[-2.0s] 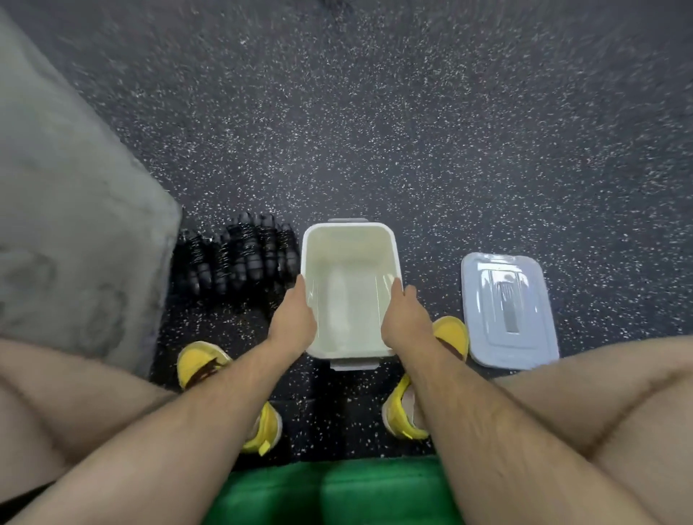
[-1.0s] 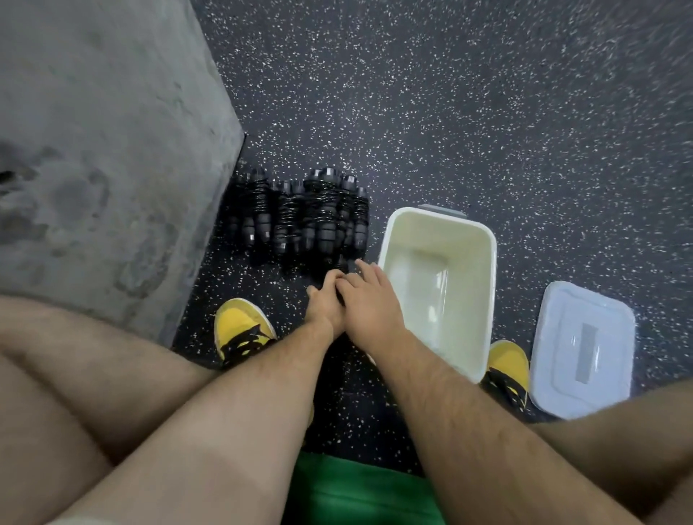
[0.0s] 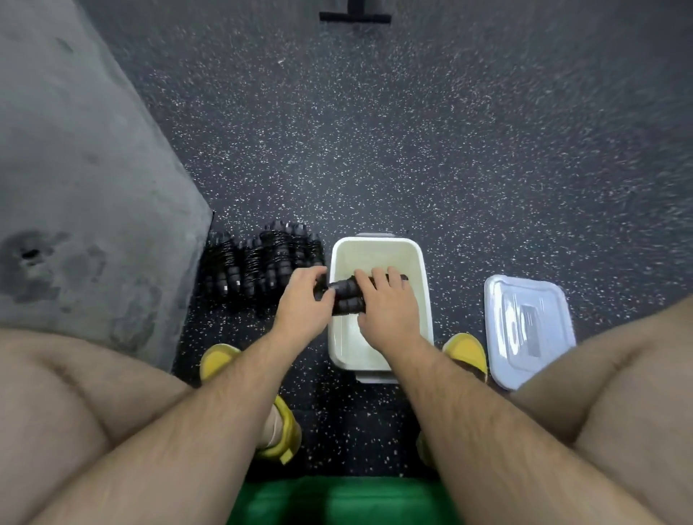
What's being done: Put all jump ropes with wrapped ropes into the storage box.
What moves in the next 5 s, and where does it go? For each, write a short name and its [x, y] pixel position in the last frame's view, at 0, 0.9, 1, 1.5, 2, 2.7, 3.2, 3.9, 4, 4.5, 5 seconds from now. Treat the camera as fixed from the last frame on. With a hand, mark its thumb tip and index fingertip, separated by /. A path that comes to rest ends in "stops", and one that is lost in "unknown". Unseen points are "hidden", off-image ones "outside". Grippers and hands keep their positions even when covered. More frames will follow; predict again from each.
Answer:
black wrapped jump rope: [355, 294] [375, 282] [376, 282] stops
black wrapped jump rope: [314, 252] [314, 252] [314, 252] [314, 252] [314, 252] [314, 252] [301, 261] [374, 304] [372, 317] [371, 306] [371, 305]
left hand: [332, 289]/[328, 268] [336, 314]/[334, 279] [340, 314]/[338, 278] [340, 313]/[337, 278] [341, 312]/[338, 278] [290, 271]/[272, 249] [296, 281]/[288, 252] [344, 310]/[338, 271] [342, 311]/[338, 271] stops
right hand: [369, 315]/[362, 280] [376, 293]/[376, 277] [375, 292]/[377, 274] [358, 293]/[365, 270] [362, 294]/[362, 269] [295, 268]/[291, 259] [318, 272]/[301, 240] [382, 315]/[376, 292] [379, 324]/[372, 302] [383, 317]/[372, 290] [383, 316]/[372, 285]

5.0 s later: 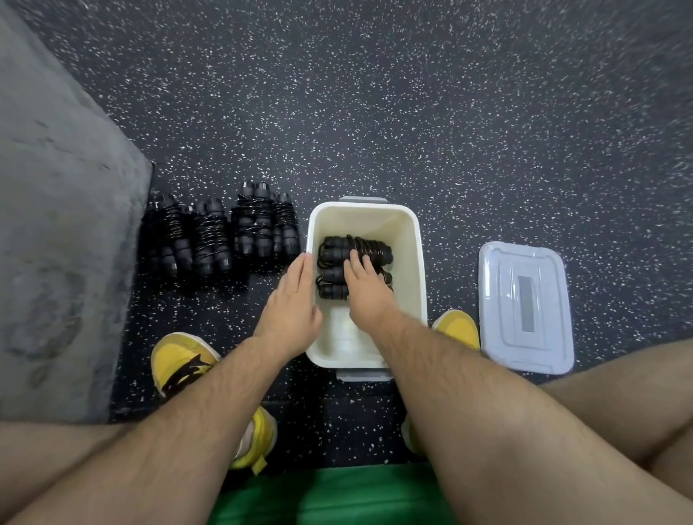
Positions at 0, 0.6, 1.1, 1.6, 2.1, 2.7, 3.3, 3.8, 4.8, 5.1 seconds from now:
black wrapped jump rope: [212, 237] [212, 237] [212, 237] [204, 230] [295, 240] [350, 326] [348, 316] [354, 320] stops
black wrapped jump rope: [254, 220] [254, 220] [254, 220] [254, 220] [254, 220] [254, 220] [254, 220] [254, 220] [292, 222] [357, 241]
left hand: [316, 302]/[304, 250] [298, 264]/[287, 236] [214, 259]/[187, 242] [203, 252]/[188, 254] [280, 243]/[283, 221] [323, 292]/[331, 268] [320, 292]/[327, 272] [261, 248]/[249, 235] [267, 220]/[275, 201] [323, 238]/[315, 219]
right hand: [363, 295]/[350, 257] [317, 233]/[313, 217] [213, 254]/[208, 229] [242, 257]/[235, 233] [322, 258]/[308, 212] [348, 341]/[350, 314] [342, 324]/[352, 295] [284, 251]/[278, 234] [309, 242]/[293, 194] [364, 260]/[368, 219]

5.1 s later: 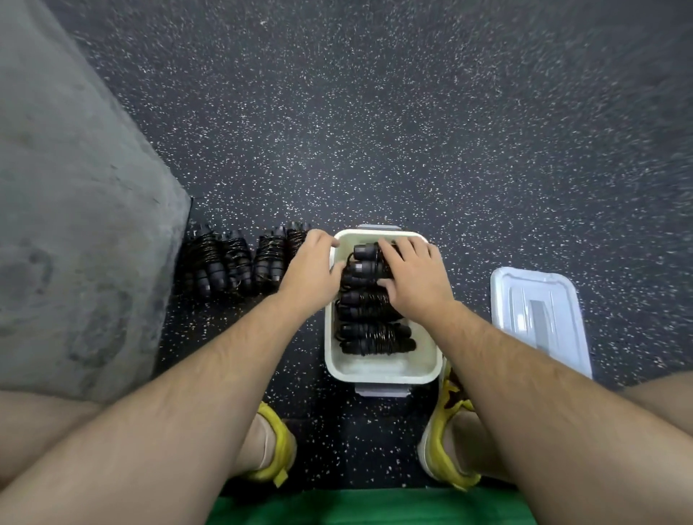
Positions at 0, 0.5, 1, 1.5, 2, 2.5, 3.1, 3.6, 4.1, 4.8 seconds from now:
black wrapped jump rope: [207, 261] [207, 261] [207, 261] [207, 261] [226, 247] [358, 277] [375, 298] [366, 291] [383, 297] [383, 297]
left hand: [344, 260]/[336, 243] [338, 292]/[334, 261] [328, 272]/[327, 255] [229, 276]/[197, 247] [241, 271]/[202, 261] [345, 299]/[346, 250] [358, 306]/[365, 284] [357, 302]/[357, 275] [298, 274]/[295, 265] [276, 254]/[287, 242]
right hand: [380, 280]/[384, 243] [371, 285]/[362, 253] [367, 267]/[355, 236] [265, 266]/[255, 247] [262, 281]/[245, 258] [356, 294]/[354, 249] [374, 317]/[375, 279] [370, 297]/[371, 285] [302, 278]/[303, 273] [329, 264]/[314, 232]

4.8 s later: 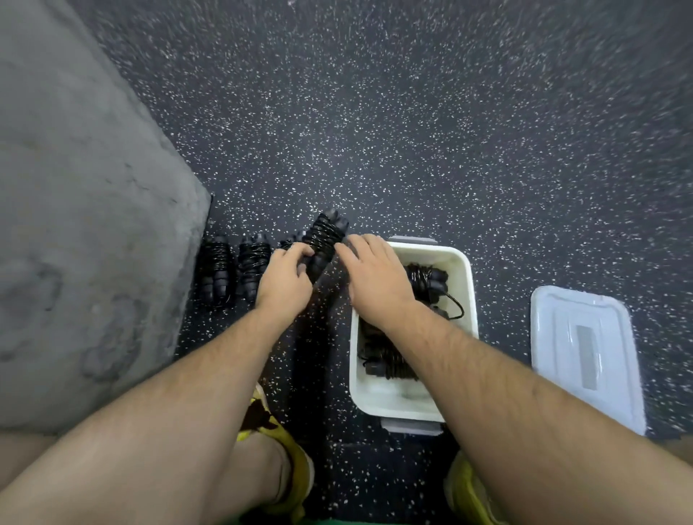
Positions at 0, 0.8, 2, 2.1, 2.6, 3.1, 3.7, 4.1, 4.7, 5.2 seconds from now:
black wrapped jump rope: [322, 244] [411, 370] [405, 363] stops
black wrapped jump rope: [287, 247] [287, 247] [287, 247] [287, 247] [294, 251] [317, 271] [418, 380] [414, 381] [405, 384] [402, 379]
left hand: [300, 266]/[311, 253] [407, 370]/[407, 346] [355, 310]/[356, 296] [333, 301]/[331, 286] [296, 274]/[297, 257] [310, 280]/[306, 258] [426, 374]/[422, 378] [415, 373]/[410, 381] [414, 380]/[409, 378] [414, 387]/[407, 376]
right hand: [357, 281]/[342, 245] [412, 395]/[418, 353] [368, 321]/[365, 302] [345, 315]/[340, 294] [316, 290]/[313, 278] [341, 286]/[330, 241] [447, 402]/[446, 373] [428, 404]/[416, 363] [430, 403]/[416, 383] [423, 396]/[416, 380]

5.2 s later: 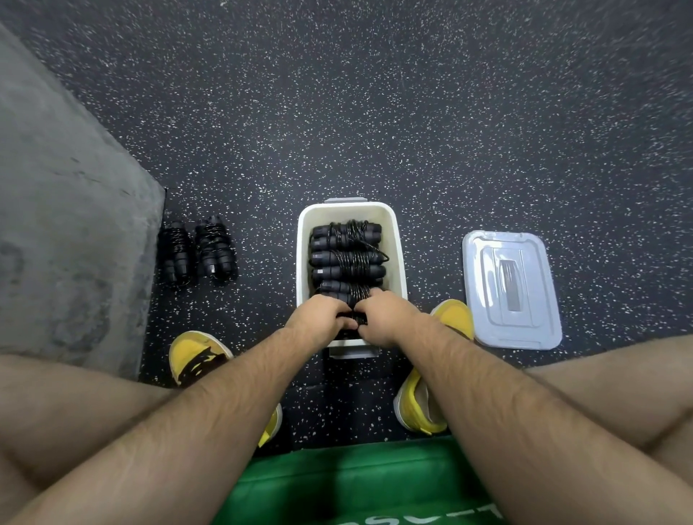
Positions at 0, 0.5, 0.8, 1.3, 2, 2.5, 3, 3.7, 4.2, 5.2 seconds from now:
black wrapped jump rope: [214, 249] [214, 249] [214, 249] [214, 249] [240, 242] [283, 209] [347, 237] [336, 235] stops
black wrapped jump rope: [175, 252] [175, 252] [175, 252] [175, 252] [175, 252] [175, 252] [175, 252] [175, 252] [175, 252] [346, 267]
left hand: [354, 320]/[350, 314] [339, 316]/[344, 313] [345, 312]/[338, 308] [234, 253]/[231, 249] [231, 258]/[229, 245] [259, 220]/[257, 212] [335, 238]/[343, 219] [316, 233]/[319, 207] [199, 254]/[175, 237] [333, 293]/[341, 244]
right hand: [361, 325]/[358, 316] [359, 326]/[355, 319] [353, 305]/[351, 304] [244, 252]/[240, 239] [249, 255]/[247, 242] [296, 230]/[281, 175] [342, 247]/[346, 216] [325, 241]/[329, 214] [216, 250]/[208, 221] [353, 289]/[352, 251]

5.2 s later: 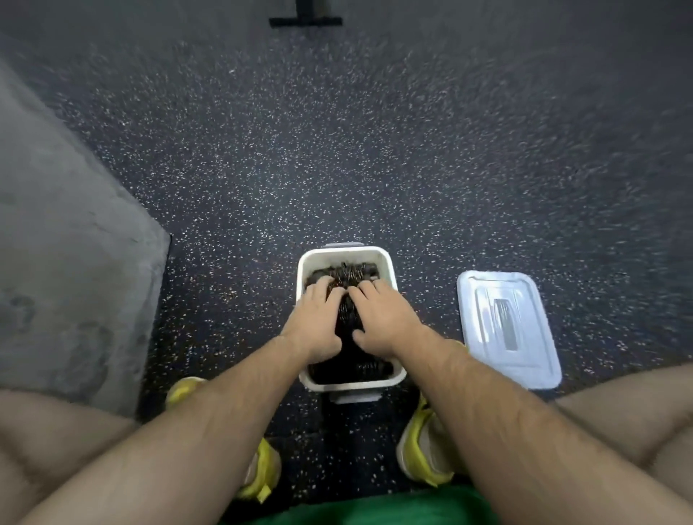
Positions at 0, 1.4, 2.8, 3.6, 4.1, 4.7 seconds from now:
black wrapped jump rope: [346, 311] [358, 324] hidden hidden hidden hidden
pale blue plastic box lid: [507, 327] [507, 327] [417, 262] [354, 317] [354, 324] [351, 317]
left hand: [334, 337]/[341, 288] [461, 321]/[455, 301] [428, 258]/[387, 235] [372, 317]/[350, 269] stops
right hand: [354, 332]/[352, 295] [467, 306]/[462, 292] [439, 271]/[487, 262] [372, 326]/[403, 310] [346, 273]/[350, 234] [364, 279]/[361, 254]

